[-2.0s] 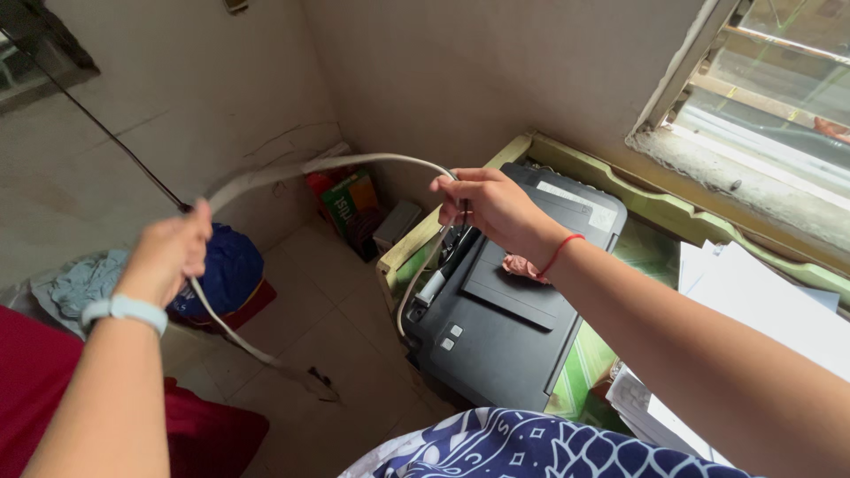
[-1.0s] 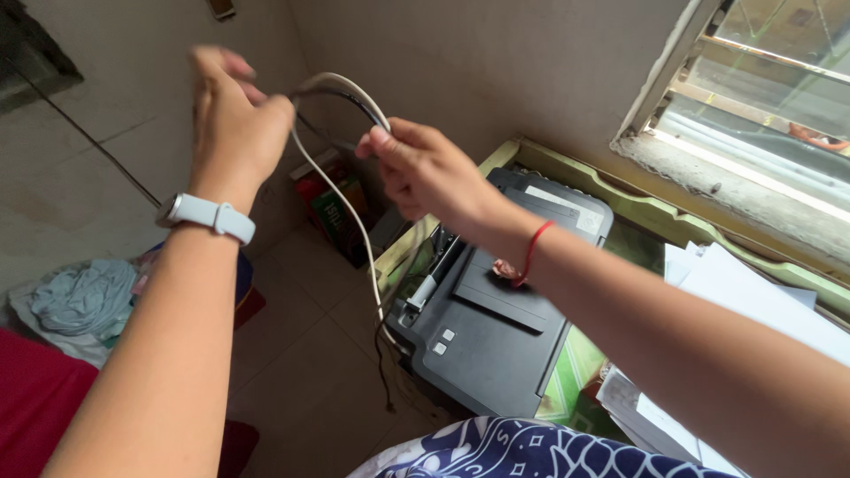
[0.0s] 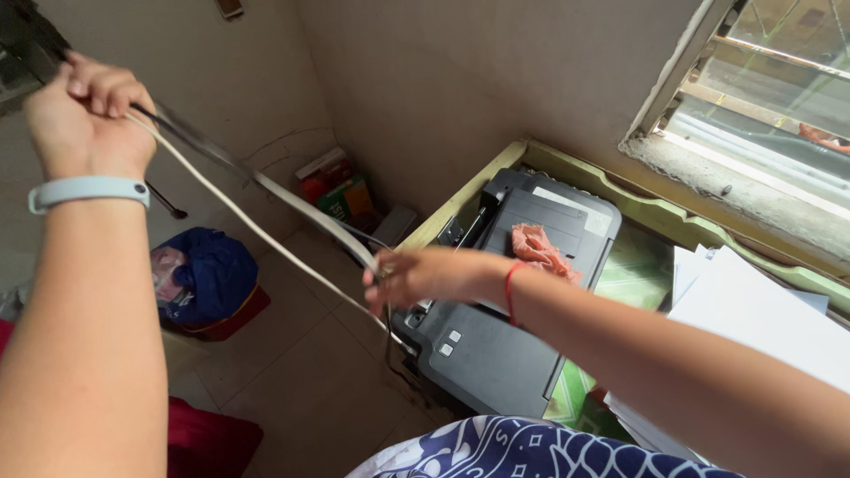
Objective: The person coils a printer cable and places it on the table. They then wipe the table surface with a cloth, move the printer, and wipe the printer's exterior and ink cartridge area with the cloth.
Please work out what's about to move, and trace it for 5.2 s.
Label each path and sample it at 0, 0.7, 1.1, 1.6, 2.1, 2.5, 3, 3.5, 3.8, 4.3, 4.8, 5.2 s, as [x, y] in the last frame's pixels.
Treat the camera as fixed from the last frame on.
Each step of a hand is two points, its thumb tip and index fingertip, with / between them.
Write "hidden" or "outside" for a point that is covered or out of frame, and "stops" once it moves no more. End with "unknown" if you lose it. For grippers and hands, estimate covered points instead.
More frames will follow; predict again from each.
white and black printer cables: [252, 186] [363, 139] [331, 193] [379, 179] [409, 151] [335, 98] [415, 229] [379, 229] [360, 202] [370, 227] [414, 156] [444, 121]
left hand: [76, 56]/[76, 53] [371, 135]/[383, 149] [297, 95]/[320, 113] [369, 125]/[376, 162] [385, 66]/[368, 104] outside [494, 189]/[504, 219] [415, 175]/[418, 219] [377, 141]/[357, 176] [363, 103]/[339, 147] [390, 31]/[376, 84] [417, 24]/[444, 61]
right hand: [374, 288]/[370, 288] [366, 185]/[383, 170] [368, 224]/[360, 231] [438, 161]/[424, 181] [463, 132]/[451, 167] [410, 283]/[402, 312] [418, 265]/[415, 263] [493, 270]/[524, 255] [611, 210]/[590, 223] [454, 232]/[416, 249] [482, 124]/[464, 139] [510, 89]/[498, 109]

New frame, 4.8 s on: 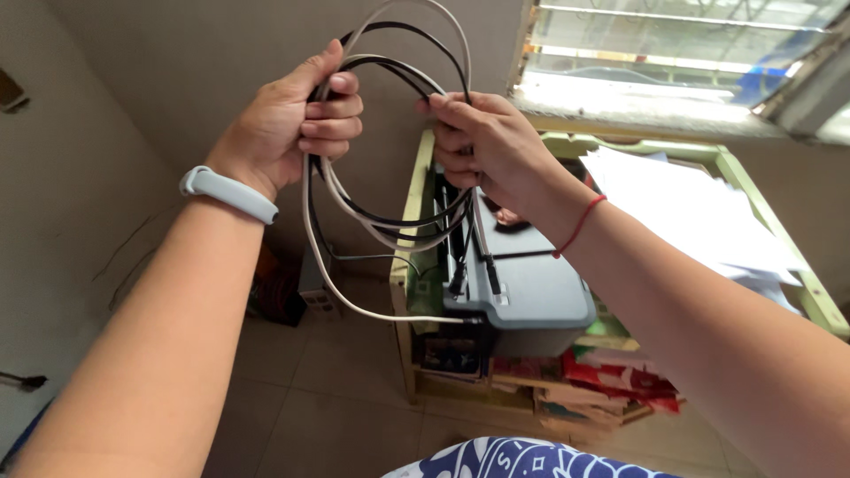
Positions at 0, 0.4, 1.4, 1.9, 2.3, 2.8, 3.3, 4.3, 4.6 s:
white and black printer cables: [388, 146] [386, 113] [383, 147] [343, 183] [314, 204] [321, 183] [329, 188] [276, 168] [310, 226]
pink cloth: [509, 216] [509, 216] [509, 216] [494, 206] [490, 198] [391, 268] [352, 265] [469, 190] [460, 185]
left hand: [329, 40]/[329, 93] [331, 34]/[363, 62] [353, 76]/[351, 102] [296, 127]/[295, 148] [281, 153]/[282, 173] [257, 126]/[254, 169] [309, 111]/[312, 135] [197, 126]/[221, 164] [284, 174]/[289, 182]
right hand: [439, 96]/[425, 116] [435, 67]/[431, 86] [409, 184]/[419, 186] [480, 198]/[493, 172] [502, 205]/[491, 204] [384, 257]/[364, 209] [354, 227]/[339, 244] [452, 184]/[452, 180] [433, 188]/[438, 185]

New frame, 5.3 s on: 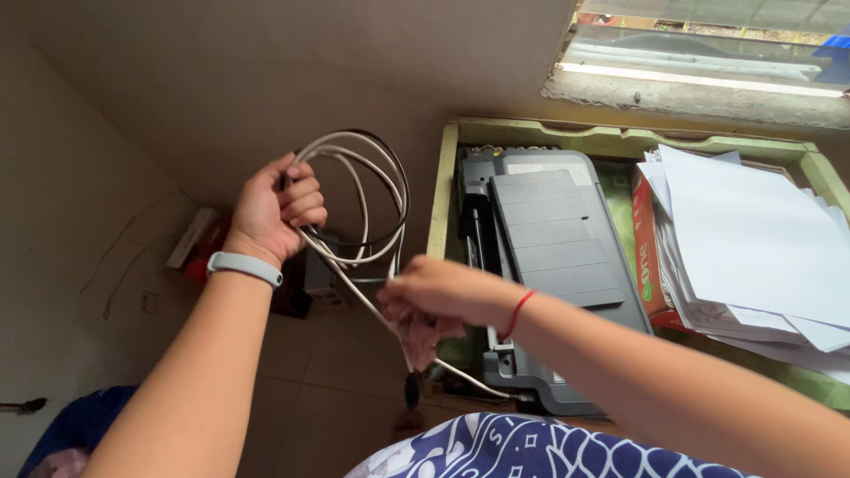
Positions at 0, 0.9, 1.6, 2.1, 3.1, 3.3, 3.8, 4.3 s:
white and black printer cables: [348, 203] [419, 79] [443, 167] [368, 187] [456, 188] [467, 186] [541, 138] outside
dark grey printer: [555, 270] [547, 287] [520, 290] [516, 280] [521, 286] [527, 286] [585, 272] [743, 239]
pink cloth: [421, 332] [459, 123] [611, 179] [618, 274] [626, 287] [636, 292] [755, 299] outside
left hand: [290, 152]/[288, 177] [440, 99]/[455, 104] [420, 184]/[421, 182] [358, 205]/[362, 206] [433, 226]/[440, 231] [443, 220]/[449, 227] [485, 172]/[492, 183] [675, 83]/[682, 96]
right hand: [385, 289]/[400, 317] [442, 64]/[448, 88] [594, 147]/[583, 161] [571, 221]/[600, 251] [574, 234]/[565, 261] [580, 236]/[572, 270] [659, 210]/[631, 237] outside

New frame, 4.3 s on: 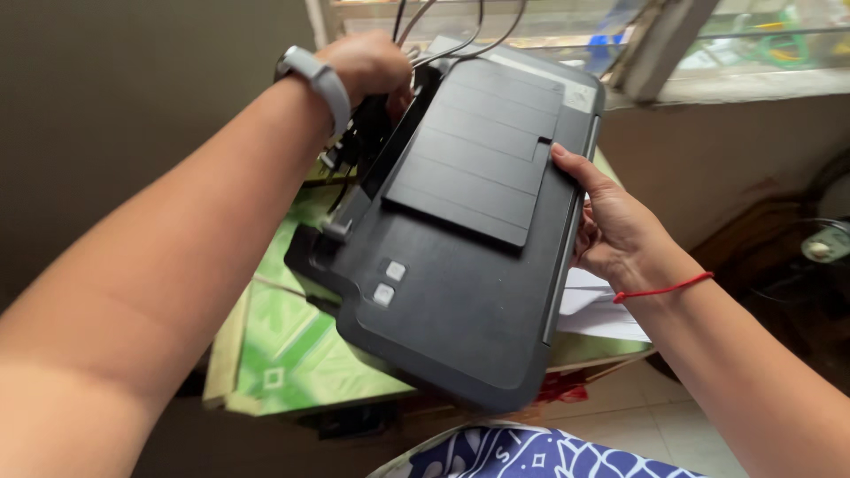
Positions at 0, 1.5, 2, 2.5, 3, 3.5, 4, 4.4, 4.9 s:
white and black printer cables: [425, 40] [644, 88] [635, 95] [564, 56] [528, 115] [463, 141] stops
dark grey printer: [458, 212] [574, 215] stops
pink cloth: [584, 236] [622, 269] [652, 281] [706, 260] [683, 150] [569, 154] [359, 290] [367, 244] [333, 282]
left hand: [395, 91]/[408, 101] [586, 127]/[577, 137] [574, 129]/[582, 140] [548, 65]/[543, 70] [507, 122]/[504, 105] [333, 37]/[334, 35] [326, 160]/[318, 135] [265, 180]/[269, 168] [285, 202]/[289, 190]
right hand: [561, 151]/[550, 175] [644, 196]/[626, 234] [652, 221]/[661, 280] [699, 233]/[670, 238] [694, 114]/[672, 123] [570, 106]/[570, 94] [361, 276]/[356, 284] [367, 251]/[368, 247] [347, 276]/[333, 274]

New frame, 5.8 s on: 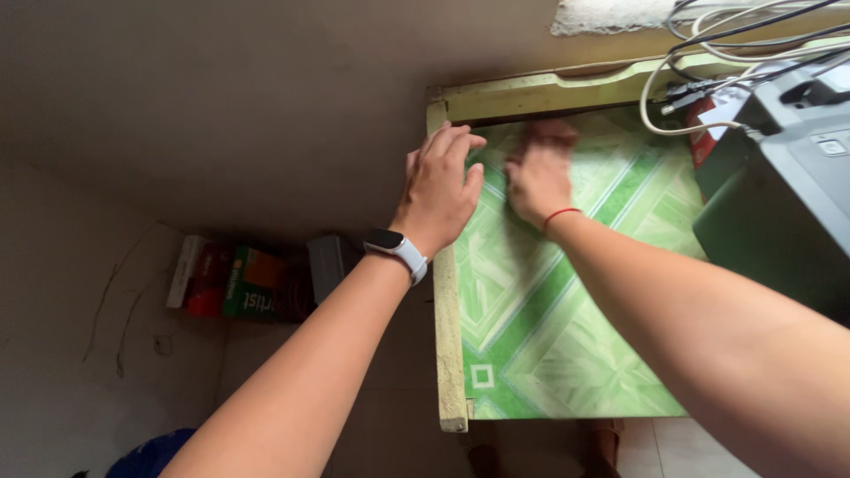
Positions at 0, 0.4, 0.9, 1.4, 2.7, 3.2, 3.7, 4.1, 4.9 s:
pink cloth: [547, 135] [521, 151] [488, 355] [613, 375] [639, 375] [674, 401] [712, 369] [780, 359] [513, 332]
left hand: [477, 168]/[479, 143] [500, 157]/[495, 124] [538, 189]/[534, 164] [595, 242]/[588, 221] [607, 326]/[613, 303] [689, 396]/[674, 376] [620, 320]/[603, 303] [570, 275]/[559, 263] [456, 213]/[453, 208]
right hand: [507, 166]/[532, 132] [535, 167]/[520, 142] [524, 388]/[482, 370] [606, 404]/[588, 392] [672, 388]/[646, 365] [705, 367]/[673, 359] [671, 405]/[682, 364] [731, 382]/[789, 337] [534, 364]/[500, 343]

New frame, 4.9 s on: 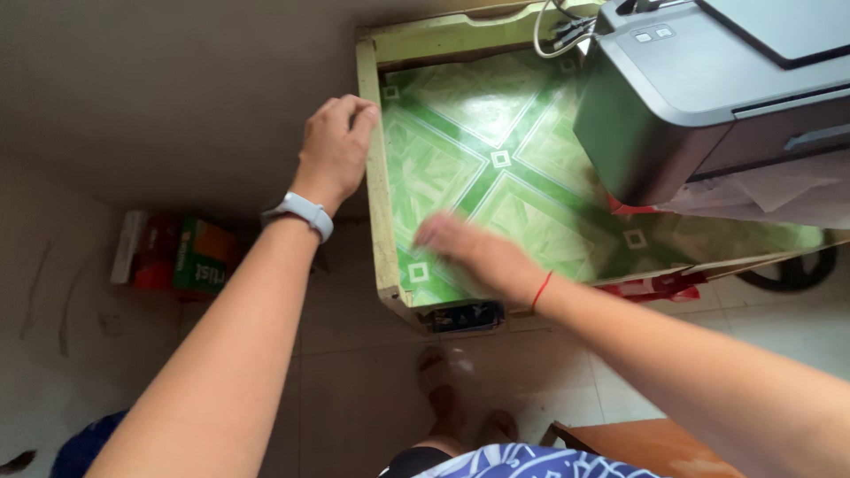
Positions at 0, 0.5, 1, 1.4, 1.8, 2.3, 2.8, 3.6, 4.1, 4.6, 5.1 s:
pink cloth: [436, 232] [400, 218] [413, 99] [490, 100] [510, 122] [461, 168] outside outside [599, 27] [606, 36] outside
left hand: [371, 107]/[372, 112] [388, 111]/[377, 92] [400, 113]/[380, 70] [400, 115]/[381, 77] [405, 119]/[390, 86] [428, 78]/[424, 107] outside/[589, 5] outside/[536, 59] outside/[492, 54] outside/[492, 55] outside/[567, 39]
right hand: [455, 258]/[426, 245] [402, 251]/[384, 211] [414, 145]/[397, 118] [456, 130]/[486, 96] [491, 150]/[494, 120] [495, 186]/[469, 173] outside [594, 52]/[590, 34] [590, 38]/[570, 42] [615, 40]/[594, 49] outside

